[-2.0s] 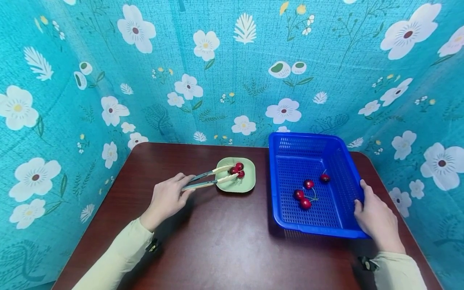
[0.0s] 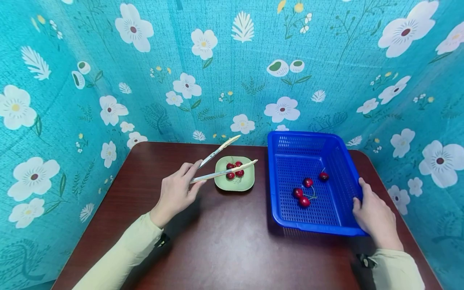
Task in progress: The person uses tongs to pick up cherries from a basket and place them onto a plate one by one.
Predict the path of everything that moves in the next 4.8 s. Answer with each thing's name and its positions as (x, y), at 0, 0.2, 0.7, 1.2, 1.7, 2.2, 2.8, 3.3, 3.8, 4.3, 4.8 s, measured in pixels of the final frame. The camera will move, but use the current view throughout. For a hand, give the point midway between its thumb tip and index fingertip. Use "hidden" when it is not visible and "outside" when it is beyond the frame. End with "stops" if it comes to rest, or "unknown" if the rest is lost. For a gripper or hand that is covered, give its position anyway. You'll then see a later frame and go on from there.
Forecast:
metal tongs with cream tips: (219, 164) (222, 163) (245, 164) (265, 179) (273, 178) (277, 179) (280, 183) (280, 184) (281, 185) (281, 184) (280, 179)
red cherry: (297, 193) (297, 193) (297, 193) (297, 193) (297, 193) (297, 193) (297, 193) (298, 193) (299, 195) (301, 193) (305, 187)
left hand: (207, 171) (210, 170) (231, 172) (255, 179) (267, 176) (274, 176) (278, 178) (277, 179) (278, 180) (277, 179) (273, 175)

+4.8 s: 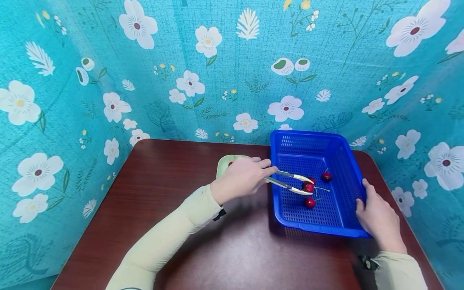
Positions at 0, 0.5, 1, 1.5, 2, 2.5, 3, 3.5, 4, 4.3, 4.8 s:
metal tongs with cream tips: (283, 179) (278, 172) (264, 167) (248, 162) (229, 162) (212, 162) (204, 166) stops
red cherry: (308, 187) (307, 178) (296, 170) (280, 164) (260, 160) (240, 160) (228, 163) (226, 166) stops
left hand: (276, 175) (267, 169) (253, 165) (236, 162) (219, 162) (202, 165) (193, 169) stops

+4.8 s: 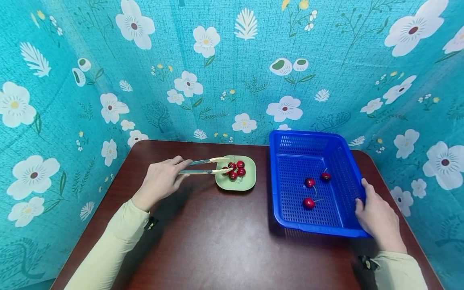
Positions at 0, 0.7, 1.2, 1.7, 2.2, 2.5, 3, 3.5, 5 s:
metal tongs with cream tips: (204, 167) (215, 156) (230, 159) (260, 171) (274, 184) (280, 189) (283, 193) (286, 194) (288, 198)
left hand: (194, 169) (207, 160) (221, 163) (249, 174) (269, 183) (274, 187) (279, 189) (282, 191) (282, 194)

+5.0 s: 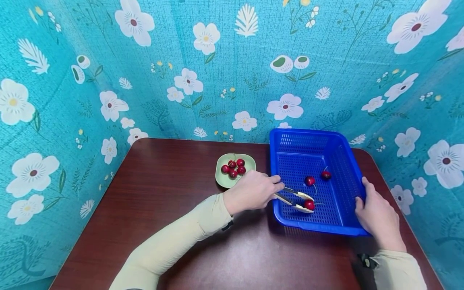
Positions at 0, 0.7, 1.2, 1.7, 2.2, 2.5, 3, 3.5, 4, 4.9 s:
metal tongs with cream tips: (288, 197) (291, 196) (286, 189) (279, 184) (263, 170) (249, 164) (227, 163) (220, 167) (219, 174) (221, 177)
red cherry: (310, 205) (318, 203) (319, 193) (315, 186) (300, 169) (282, 159) (258, 157) (248, 161) (245, 170) (246, 174)
left hand: (282, 192) (282, 192) (276, 188) (269, 184) (251, 172) (235, 168) (215, 167) (209, 171) (210, 177) (211, 179)

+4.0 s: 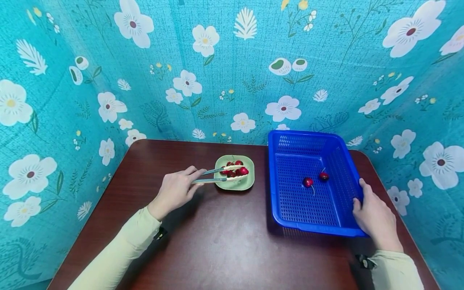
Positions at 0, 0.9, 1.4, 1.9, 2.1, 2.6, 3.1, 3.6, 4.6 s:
metal tongs with cream tips: (218, 175) (219, 178) (219, 178) (219, 179) (219, 180) (225, 170) (236, 161) (262, 165) (282, 178)
left hand: (208, 179) (210, 180) (210, 180) (210, 182) (210, 182) (214, 173) (225, 166) (253, 169) (280, 178)

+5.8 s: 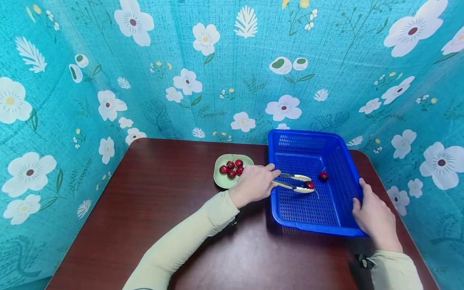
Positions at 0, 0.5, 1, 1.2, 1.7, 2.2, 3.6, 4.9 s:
metal tongs with cream tips: (288, 181) (290, 179) (292, 174) (289, 171) (280, 165) (261, 161) (275, 156) (276, 159)
dark red cherry: (310, 185) (313, 182) (319, 174) (320, 171) (314, 163) (297, 157) (280, 160) (285, 163)
left hand: (282, 179) (284, 177) (283, 173) (279, 171) (266, 167) (248, 165) (272, 155) (273, 155)

